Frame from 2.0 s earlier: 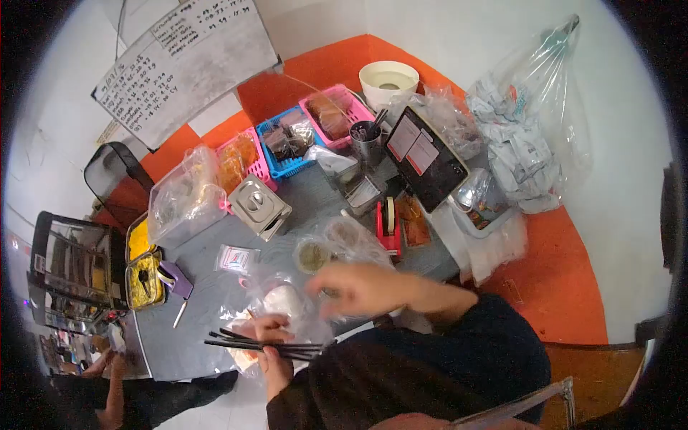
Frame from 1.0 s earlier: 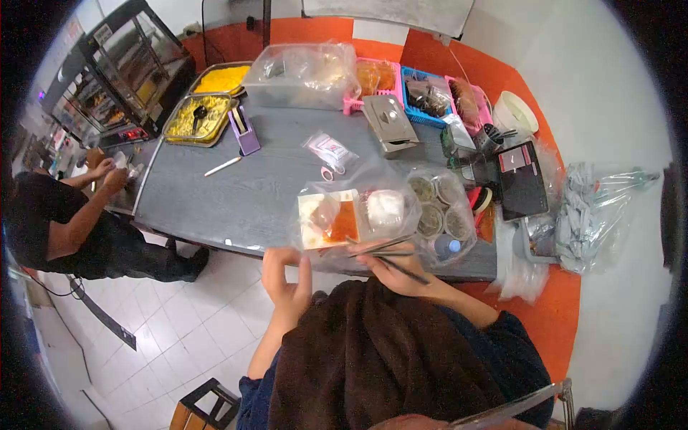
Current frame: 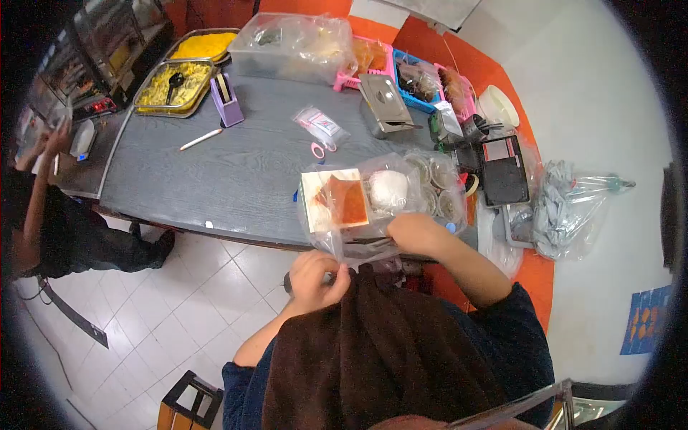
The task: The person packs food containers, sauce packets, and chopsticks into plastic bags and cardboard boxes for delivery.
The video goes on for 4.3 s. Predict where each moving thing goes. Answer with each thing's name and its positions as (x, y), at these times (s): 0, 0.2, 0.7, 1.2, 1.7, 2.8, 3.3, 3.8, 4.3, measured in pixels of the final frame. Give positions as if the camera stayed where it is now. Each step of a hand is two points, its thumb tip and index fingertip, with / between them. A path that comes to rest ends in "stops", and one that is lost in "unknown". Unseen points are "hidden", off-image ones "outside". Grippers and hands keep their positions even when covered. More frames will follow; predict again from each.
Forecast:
left hand: (343, 263)/(336, 269) (340, 263)/(334, 270) (352, 224)/(334, 199) (374, 180)/(382, 162) (354, 170)/(356, 151) (358, 167)/(367, 160) (360, 156)/(349, 162) (343, 158)/(328, 159) (458, 241)/(438, 246)
right hand: (395, 242)/(395, 239) (392, 244)/(395, 239) (429, 200)/(442, 190) (390, 165)/(381, 154) (367, 161)/(361, 144) (365, 171)/(359, 164) (378, 182)/(375, 171) (383, 220)/(378, 213) (462, 192)/(466, 186)

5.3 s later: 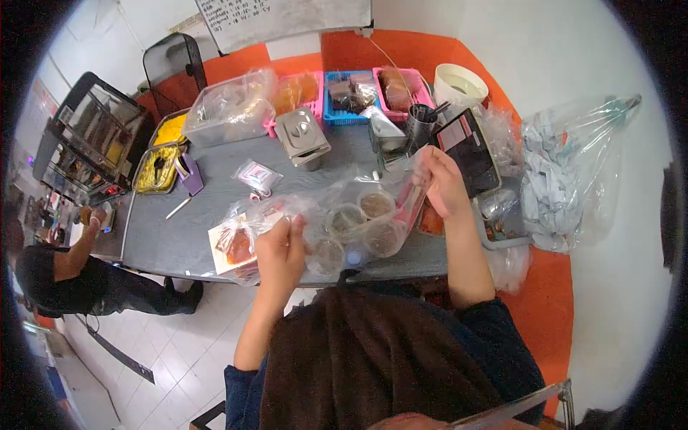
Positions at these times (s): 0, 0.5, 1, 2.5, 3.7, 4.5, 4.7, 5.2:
clear plastic bag with lidded cups and bottle: (355, 228) (352, 234) (358, 228) (367, 229) (370, 233) (368, 244) (369, 246) (378, 251)
left hand: (300, 220)/(305, 229) (307, 227)/(319, 232) (334, 271)/(326, 250) (329, 262)/(331, 246) (347, 232)/(320, 194) (347, 206)/(333, 199) (356, 213)/(356, 211) (360, 206)/(359, 207)
right hand: (425, 156)/(423, 160) (369, 244)/(356, 213) (368, 258)/(350, 232) (333, 236)/(331, 215) (413, 219)/(390, 187) (358, 219)/(359, 215) (367, 198)/(365, 203) (372, 234)/(364, 226)

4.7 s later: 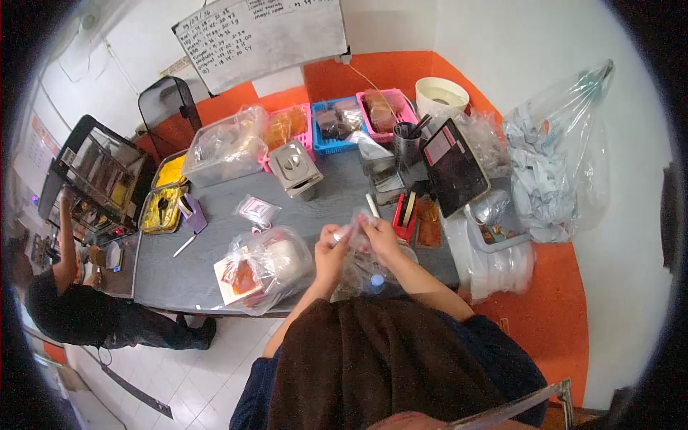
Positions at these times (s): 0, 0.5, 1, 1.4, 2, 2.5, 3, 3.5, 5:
clear plastic bag with lidded cups and bottle: (367, 266) (375, 269) (360, 264) (364, 265) (364, 267) (360, 274) (351, 269) (350, 262) (350, 262)
left hand: (350, 234)/(350, 233) (353, 228)/(353, 229) (340, 214)/(336, 220) (339, 220)/(336, 222) (349, 243)/(337, 215) (348, 256)/(352, 223) (278, 278)/(271, 262) (227, 254)/(226, 251) (226, 246)/(227, 235)
right hand: (360, 219)/(358, 225) (368, 253)/(360, 247) (379, 278)/(372, 273) (392, 255)/(391, 249) (371, 255)/(362, 247) (362, 252)/(359, 240) (355, 251)/(354, 247) (255, 283)/(243, 273) (236, 258)/(237, 250)

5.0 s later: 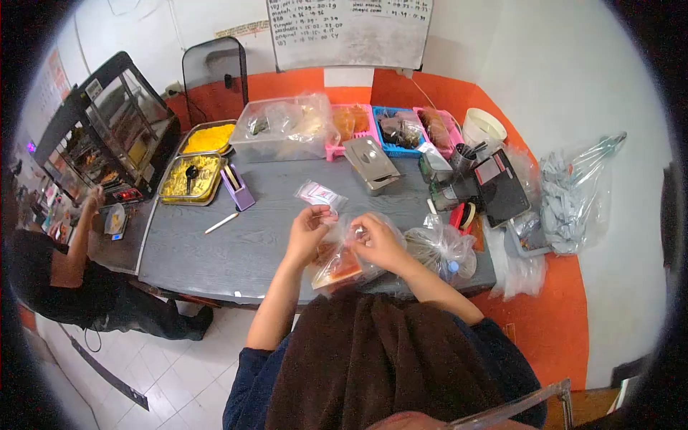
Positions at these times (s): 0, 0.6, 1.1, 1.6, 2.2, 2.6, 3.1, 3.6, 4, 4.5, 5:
clear plastic bag with food box, rice and sauce: (349, 256) (349, 255) (349, 256) (349, 259) (350, 255) (351, 254) (346, 261) (343, 263) (336, 269) (342, 270) (343, 272)
left hand: (331, 224)/(331, 212) (333, 227)/(334, 220) (334, 230)/(334, 217) (333, 231)/(334, 222) (335, 232)/(332, 223) (334, 238)/(335, 224) (330, 238)/(329, 229) (327, 250)/(325, 239) (317, 258)/(306, 254) (329, 273)/(316, 273) (326, 271)/(313, 282)
right hand: (353, 237)/(353, 229) (354, 236)/(357, 221) (355, 233)/(354, 225) (355, 238)/(350, 220) (360, 238)/(353, 208) (353, 237)/(344, 217) (354, 236)/(348, 212) (342, 227)/(332, 197) (357, 250)/(346, 241) (346, 255)/(347, 252) (350, 258)/(359, 266)

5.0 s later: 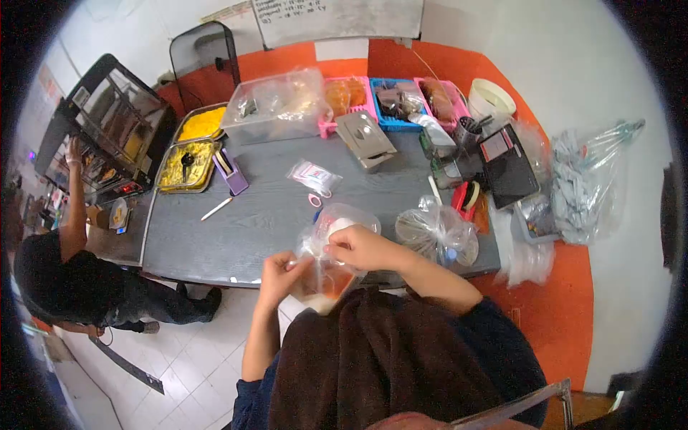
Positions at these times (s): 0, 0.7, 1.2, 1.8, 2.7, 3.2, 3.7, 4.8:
clear plastic bag with food box, rice and sauce: (331, 259) (337, 251) (336, 249) (353, 230) (355, 225) (362, 217) (367, 212) (370, 217)
clear plastic bag with lidded cups and bottle: (436, 233) (436, 233) (436, 233) (438, 241) (420, 226) (430, 220) (429, 214) (427, 220)
left hand: (309, 261)/(296, 273) (314, 265)/(308, 262) (297, 250)/(306, 253) (295, 228)/(305, 226) (374, 228)/(370, 234) (377, 229)/(376, 231) (379, 225)/(376, 217) (382, 221)/(382, 222)
right hand: (330, 250)/(340, 257) (326, 249)/(314, 235) (405, 246)/(409, 219) (437, 219)/(438, 215) (389, 218)/(382, 217) (389, 242)/(375, 230) (387, 245)/(376, 225) (447, 167)/(446, 165)

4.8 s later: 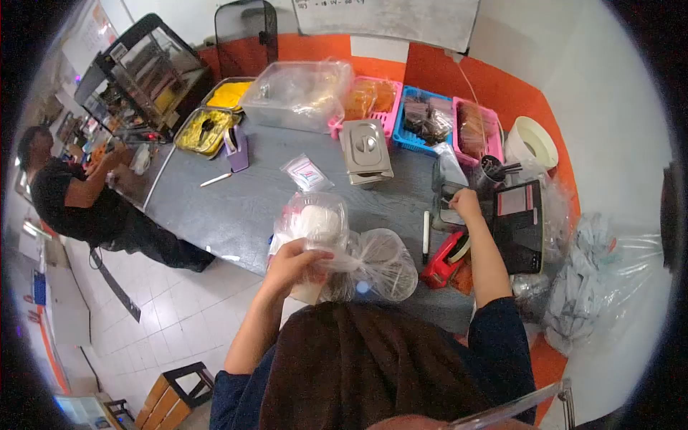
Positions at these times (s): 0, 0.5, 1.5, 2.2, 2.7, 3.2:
clear plastic bag with food box, rice and sauce: (312, 243) (304, 245) (299, 246) (302, 244) (299, 244) (292, 244)
clear plastic bag with lidded cups and bottle: (376, 267) (368, 270) (356, 275) (360, 273) (356, 272) (350, 275)
strip of clear tape: hidden (449, 199) (349, 266) (317, 260) (313, 259) (310, 261)
left hand: (321, 252)/(326, 252) (320, 252)/(324, 255) (303, 247)/(317, 255) (303, 255)/(304, 257) (295, 256)/(298, 253) (298, 261)/(296, 255)
right hand: (452, 207)/(452, 204) (447, 200)/(451, 200) (344, 266)/(349, 265) (328, 265)/(327, 263) (323, 266)/(323, 264) (320, 266)/(321, 265)

